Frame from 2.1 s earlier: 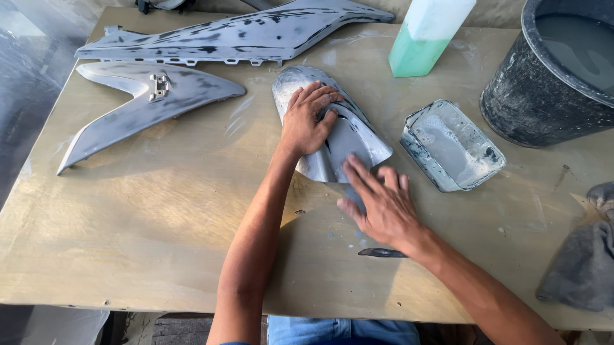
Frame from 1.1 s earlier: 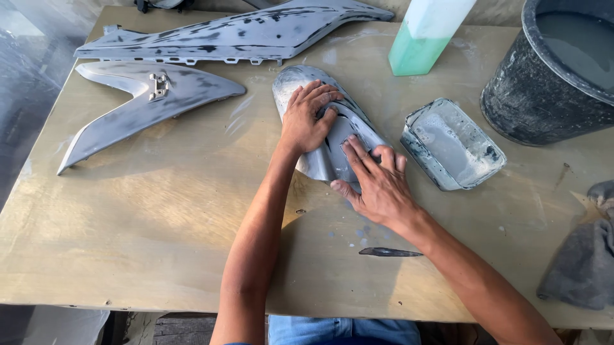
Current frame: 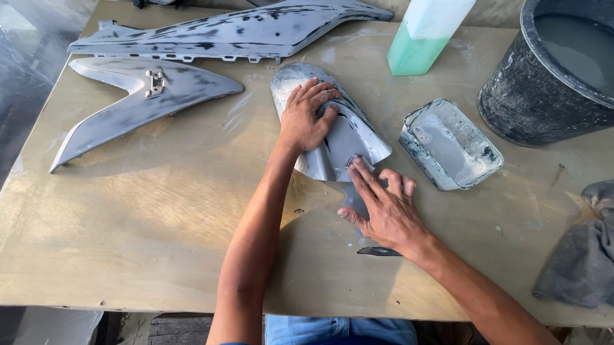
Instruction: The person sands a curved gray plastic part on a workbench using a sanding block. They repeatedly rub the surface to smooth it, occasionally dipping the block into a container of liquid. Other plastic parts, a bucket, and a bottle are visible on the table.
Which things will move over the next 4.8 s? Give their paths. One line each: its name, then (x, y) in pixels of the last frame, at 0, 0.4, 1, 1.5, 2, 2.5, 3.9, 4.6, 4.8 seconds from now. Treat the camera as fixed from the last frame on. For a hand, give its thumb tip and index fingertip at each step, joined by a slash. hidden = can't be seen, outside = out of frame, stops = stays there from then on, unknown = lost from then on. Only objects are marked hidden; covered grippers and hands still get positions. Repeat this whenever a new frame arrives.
small gray sandpaper piece: (355, 162) (347, 162) (357, 153) (351, 158) (348, 158) (351, 159) (361, 146) (359, 159) (361, 151)
right hand: (339, 211)/(351, 168) (331, 215)/(343, 169) (342, 201)/(352, 158) (334, 207)/(336, 163) (335, 208)/(334, 161) (341, 208)/(339, 162) (344, 188)/(354, 147) (341, 203)/(347, 159) (338, 197)/(349, 154)

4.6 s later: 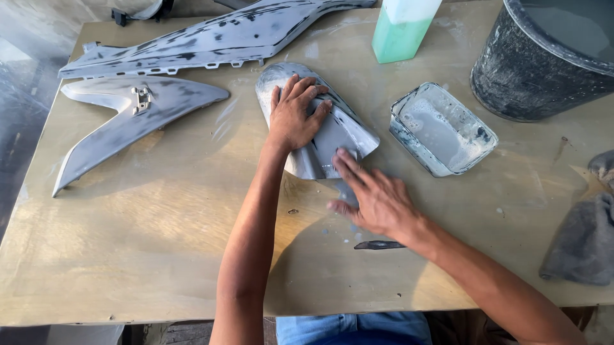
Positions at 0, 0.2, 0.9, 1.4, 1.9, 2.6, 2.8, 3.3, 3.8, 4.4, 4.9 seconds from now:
left hand: (329, 104)/(327, 92) (328, 108)/(327, 90) (332, 206)/(314, 127) (332, 208)/(321, 136) (321, 178)/(320, 142) (331, 191)/(315, 140) (328, 189)/(315, 138) (326, 191)/(316, 140) (328, 190)/(316, 140) stops
right hand: (332, 202)/(335, 157) (329, 196)/(337, 151) (339, 210)/(336, 169) (351, 190)/(344, 157) (342, 201)/(343, 160) (346, 197)/(336, 166) (359, 181)/(341, 160) (348, 198)/(343, 161) (336, 214)/(336, 169) (333, 209)/(338, 163) (341, 186)/(344, 146)

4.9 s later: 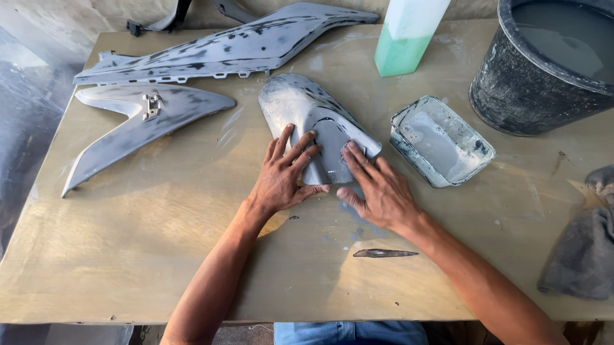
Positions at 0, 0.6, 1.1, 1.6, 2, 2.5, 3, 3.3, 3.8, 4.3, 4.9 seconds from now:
curved gray plastic fender piece: (316, 127) (316, 128) (314, 129) (315, 130) (316, 129) (314, 129) (309, 134) (306, 139) (308, 143) (297, 156) (298, 155)
small gray sandpaper piece: (352, 151) (352, 150) (341, 169) (352, 158) (346, 169) (349, 163) (351, 158) (349, 171) (356, 166) (351, 166) (356, 163)
left hand: (331, 193)/(320, 147) (332, 191)/(321, 149) (333, 192)/(321, 150) (334, 193)/(322, 150) (335, 192)/(322, 149) (335, 192)/(322, 152) (340, 198)/(324, 159) (341, 210)/(324, 163) (333, 150)/(331, 122) (322, 152)/(316, 123) (318, 142)/(319, 124)
right hand: (341, 191)/(345, 152) (344, 187)/(345, 151) (340, 208)/(336, 170) (337, 200)/(340, 162) (353, 184)/(346, 174) (360, 174)/(349, 168) (364, 171)/(352, 164) (360, 181)/(344, 174) (367, 176)/(353, 169) stops

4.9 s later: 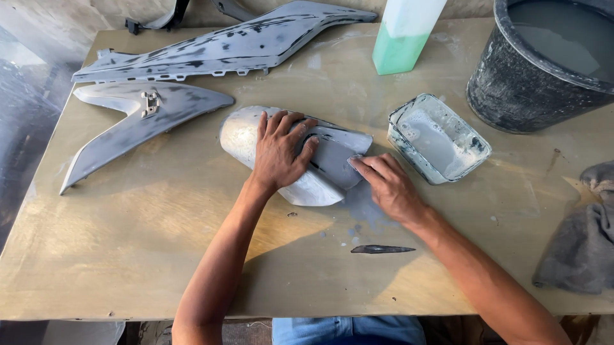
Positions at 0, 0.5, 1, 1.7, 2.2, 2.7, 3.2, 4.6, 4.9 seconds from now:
small gray sandpaper piece: (354, 160) (343, 163) (341, 162) (339, 153) (341, 158) (343, 169) (341, 172) (347, 163) (352, 174)
right hand: (368, 172)/(350, 163) (344, 193)/(339, 164) (337, 209)/(336, 164) (333, 194)/(335, 154) (338, 205)/(338, 162) (340, 218)/(339, 175) (344, 216)/(340, 177) (348, 207)/(341, 168) (362, 217)/(349, 180)

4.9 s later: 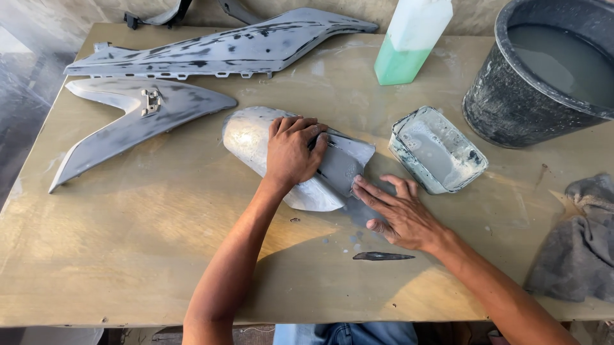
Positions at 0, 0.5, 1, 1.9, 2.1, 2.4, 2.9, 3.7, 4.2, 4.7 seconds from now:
small gray sandpaper piece: (357, 182) (349, 180) (347, 177) (359, 163) (351, 180) (351, 185) (355, 165) (352, 171) (352, 183) (355, 191)
right hand: (366, 225)/(353, 188) (351, 228)/(337, 187) (349, 226)/(335, 184) (351, 206)/(354, 166) (349, 224)/(345, 183) (350, 230)/(346, 189) (349, 210)/(351, 168) (346, 219)/(342, 174) (358, 225)/(339, 188) (364, 229)/(346, 195)

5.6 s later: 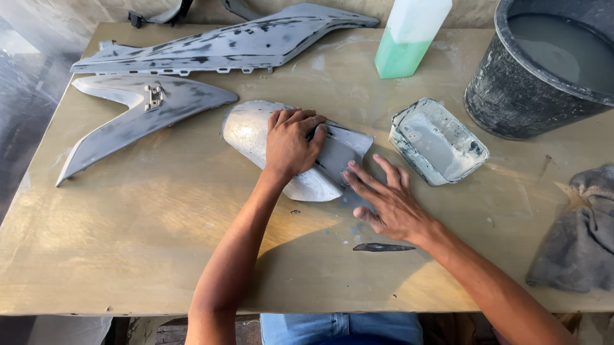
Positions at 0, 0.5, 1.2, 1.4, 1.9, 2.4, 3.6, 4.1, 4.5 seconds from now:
small gray sandpaper piece: (349, 171) (354, 167) (347, 159) (349, 167) (351, 155) (346, 159) (352, 157) (348, 163) (347, 161)
right hand: (354, 213)/(343, 172) (351, 222)/(350, 171) (360, 178)/(344, 168) (361, 182)/(348, 174) (362, 169)/(349, 159) (356, 169)/(343, 162) stops

